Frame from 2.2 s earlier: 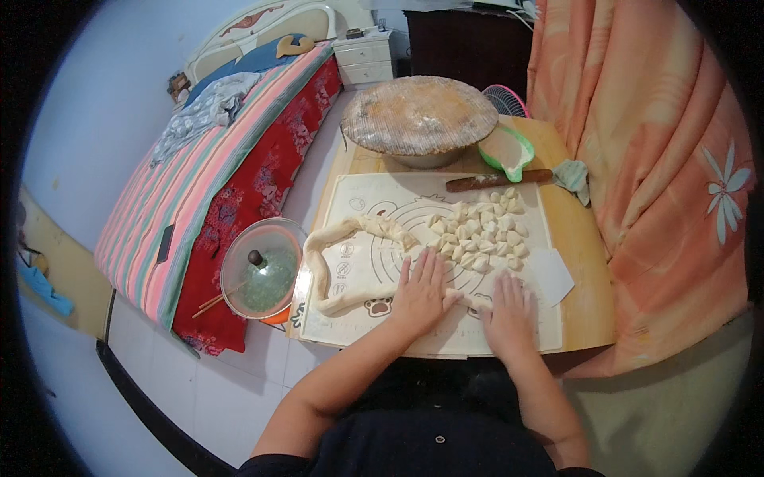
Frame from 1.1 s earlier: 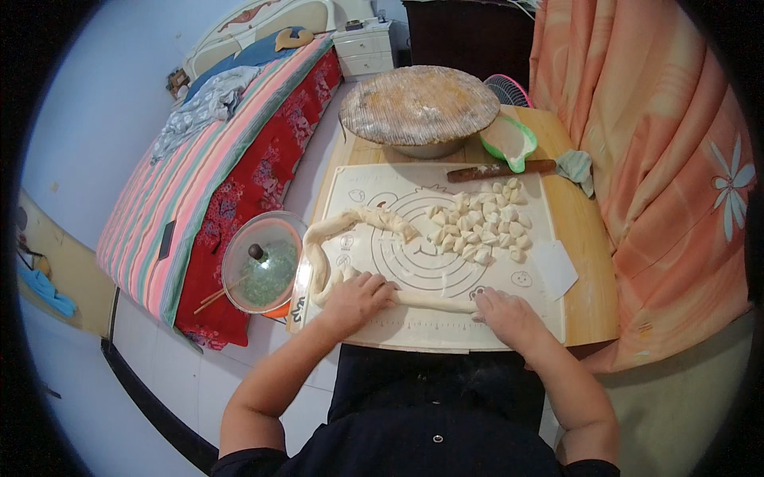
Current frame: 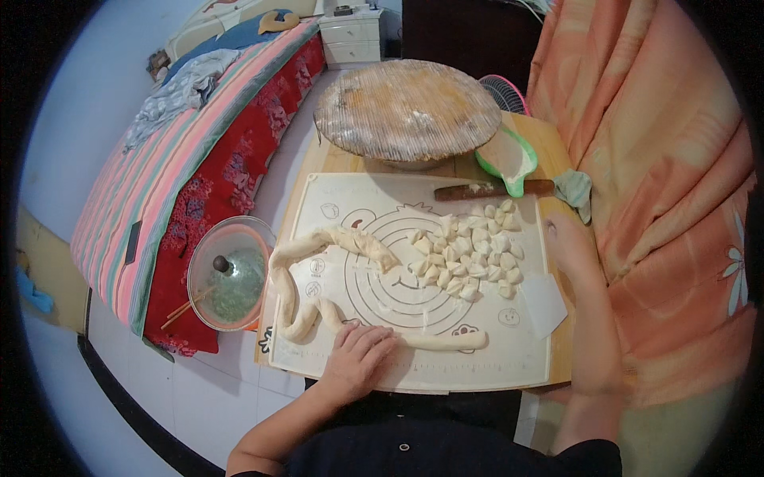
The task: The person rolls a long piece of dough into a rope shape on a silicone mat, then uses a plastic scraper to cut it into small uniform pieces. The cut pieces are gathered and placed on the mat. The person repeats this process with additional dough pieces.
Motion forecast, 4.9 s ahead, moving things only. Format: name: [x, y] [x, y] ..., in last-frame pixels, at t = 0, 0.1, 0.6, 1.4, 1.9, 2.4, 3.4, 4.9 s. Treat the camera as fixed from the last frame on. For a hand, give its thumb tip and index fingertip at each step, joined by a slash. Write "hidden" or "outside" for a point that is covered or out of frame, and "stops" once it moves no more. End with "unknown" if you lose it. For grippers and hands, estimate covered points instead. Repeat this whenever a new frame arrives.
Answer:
long dough rope: [288, 328] [288, 328] [289, 329] [289, 328] [288, 328] [287, 320] [286, 317] [289, 301]
white plastic scraper: [543, 303] [543, 303] [541, 318] [517, 347] [490, 356] [497, 338] [467, 342] [446, 322]
left hand: [387, 360]/[397, 339] [390, 362]/[400, 339] [464, 361]/[470, 347] [471, 358]/[474, 341] [467, 367]/[471, 357] [452, 344]/[454, 330] [437, 357]/[441, 344] [412, 345]/[412, 331]
right hand: [550, 232]/[551, 225] [555, 278]/[569, 255] [541, 313]/[563, 282] [521, 343]/[531, 340] [498, 362]/[503, 358] [503, 333]/[513, 330] [472, 343]/[484, 340] [452, 319]/[464, 315]

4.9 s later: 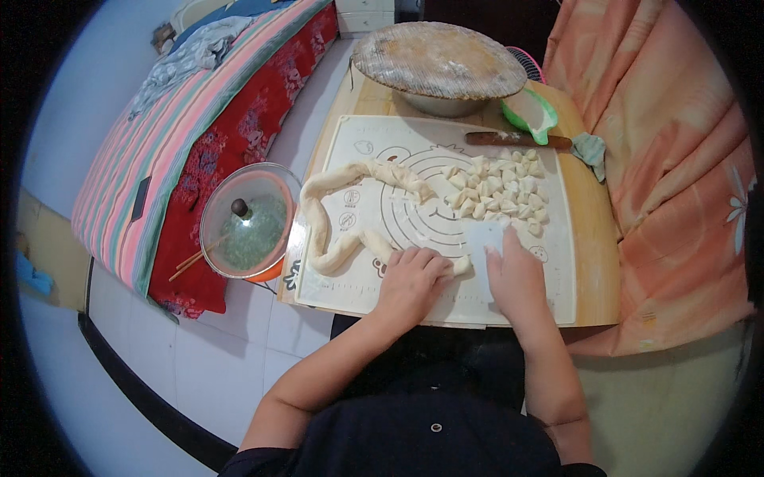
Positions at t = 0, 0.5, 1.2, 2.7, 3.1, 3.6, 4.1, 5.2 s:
long dough rope: [320, 233] [318, 223] [314, 210] [325, 202] [311, 206] [311, 206] [311, 206] [311, 214]
white plastic scraper: [485, 250] [460, 243] [441, 237] [572, 263] stops
left hand: [446, 279]/[447, 265] [445, 283]/[448, 268] [434, 268]/[432, 254] [428, 308]/[431, 299] [358, 327]/[340, 323] [350, 318]/[344, 310] [309, 348]/[302, 348] [332, 264]/[327, 236]
right hand: [489, 248]/[500, 247] [464, 242]/[474, 243] [450, 247]/[459, 242] [542, 359]/[541, 347] [510, 343]/[515, 333] [576, 345]/[577, 342] [573, 379]/[575, 374] [427, 294]/[436, 267]

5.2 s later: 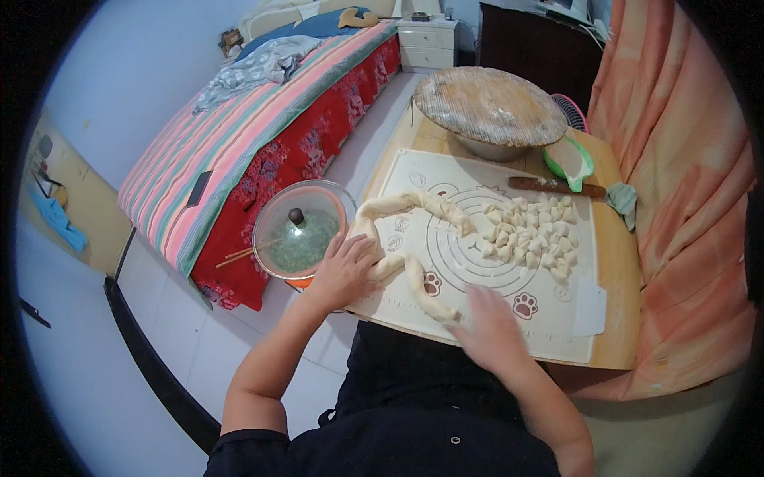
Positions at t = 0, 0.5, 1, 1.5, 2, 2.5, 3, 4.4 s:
long dough rope: [364, 233] [427, 287] [431, 277] [428, 278] [430, 285] [420, 277] [420, 275] [419, 285]
left hand: [376, 279]/[376, 254] [457, 290]/[464, 264] [433, 194]/[427, 190] [460, 317]/[483, 280] [485, 347]/[484, 296] [491, 307]/[481, 262] [493, 308]/[486, 266] [441, 306]/[456, 281]
right hand: [457, 317]/[469, 294] [577, 329]/[577, 319] [538, 314]/[548, 287] [477, 322]/[485, 295] [472, 327]/[483, 296] [488, 298]/[505, 263] [484, 307]/[502, 271] [529, 325]/[540, 315]

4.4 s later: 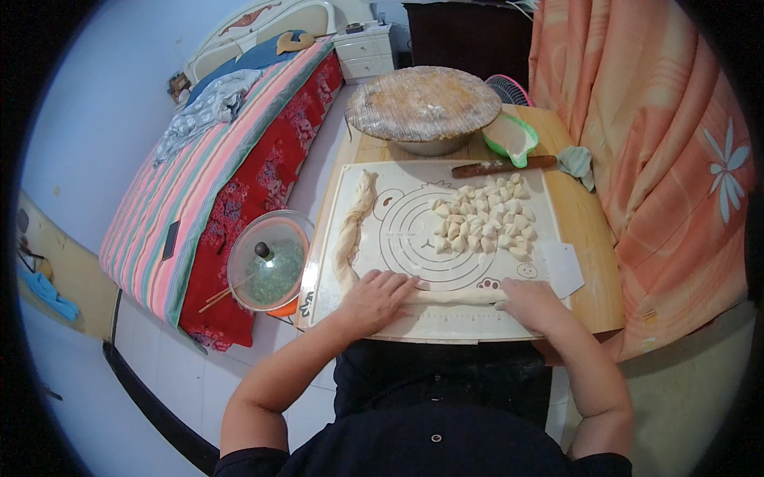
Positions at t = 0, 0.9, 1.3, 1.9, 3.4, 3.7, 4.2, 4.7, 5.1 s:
long dough rope: [382, 292] [366, 308] [366, 310] [375, 305] [378, 322] [371, 292] [363, 287] [372, 276] [356, 283]
left hand: [407, 307]/[416, 281] [501, 280]/[499, 245] [494, 269]/[503, 227] [478, 256]/[471, 216] [425, 352]/[432, 316] [424, 272]/[415, 236] [411, 296]/[408, 262] [372, 283]/[373, 251] [470, 345]/[475, 301]
right hand: [500, 307]/[511, 295] [514, 225]/[485, 218] [527, 222]/[494, 201] [590, 263]/[578, 247] [456, 341]/[460, 307] [453, 274]/[464, 241] [462, 301]/[470, 264] [519, 305]/[513, 284] [488, 333]/[498, 294]

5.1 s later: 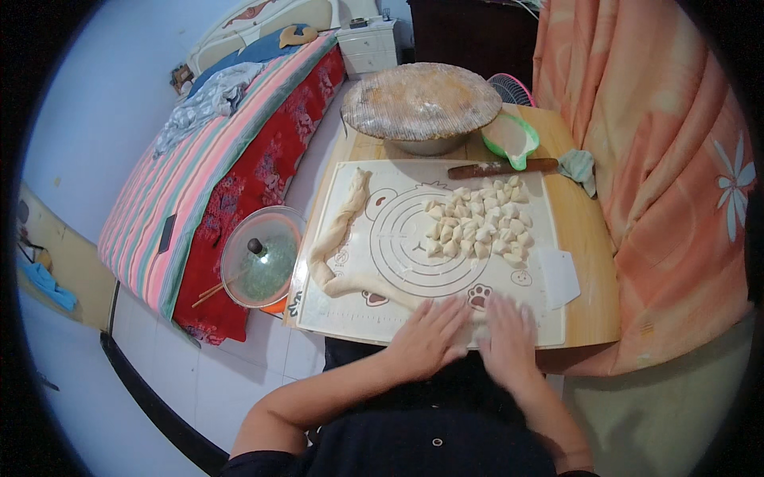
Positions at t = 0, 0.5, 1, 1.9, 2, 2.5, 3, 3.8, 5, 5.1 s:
left hand: [458, 352]/[465, 307] [458, 347]/[461, 304] [465, 311]/[468, 291] [415, 242]/[419, 220] [427, 245]/[425, 219] [472, 307]/[465, 269] [444, 245]/[428, 212] [466, 318]/[474, 277] [503, 298]/[502, 256] [514, 309]/[515, 267]
right hand: [478, 340]/[490, 301] [479, 344]/[491, 311] [483, 315]/[480, 287] [481, 310]/[485, 282] [478, 318]/[485, 290] [477, 300]/[484, 269] [499, 245]/[512, 211] [505, 315]/[510, 289] [515, 274]/[487, 253] [514, 282]/[495, 253]

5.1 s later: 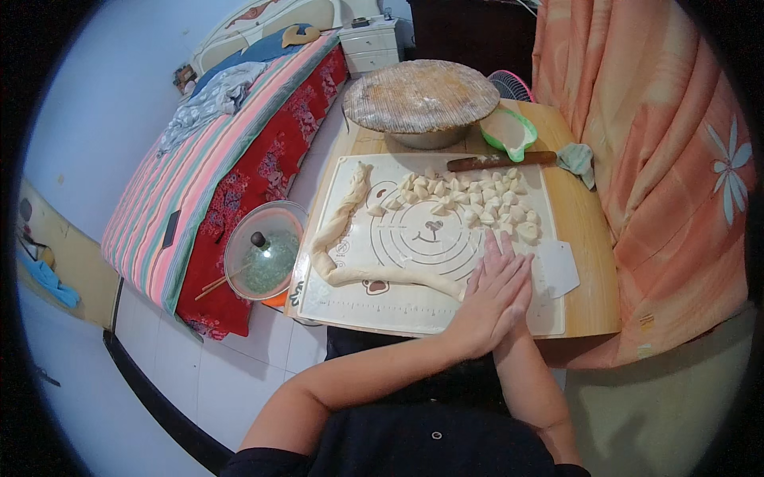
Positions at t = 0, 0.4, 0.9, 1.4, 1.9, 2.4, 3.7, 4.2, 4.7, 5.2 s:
long dough rope: [339, 277] [339, 278] [342, 279] [341, 280] [344, 278] [346, 278] [389, 276] [380, 284] [381, 289] [392, 274]
left hand: [510, 297]/[510, 256] [443, 298]/[444, 261] [459, 325]/[464, 284] [464, 267]/[459, 236] [456, 295]/[466, 267] [433, 282]/[439, 264] [388, 282]/[382, 249] [335, 271]/[351, 246] [364, 309]/[367, 287] [380, 290]/[381, 264]
right hand: [510, 271]/[491, 243] [490, 284]/[501, 250] [476, 315]/[484, 280] [486, 268]/[493, 239] [484, 306]/[482, 280] [482, 289]/[477, 269] [409, 278]/[412, 247] [415, 296]/[413, 268] [398, 296]/[393, 270] [419, 286]/[420, 259]

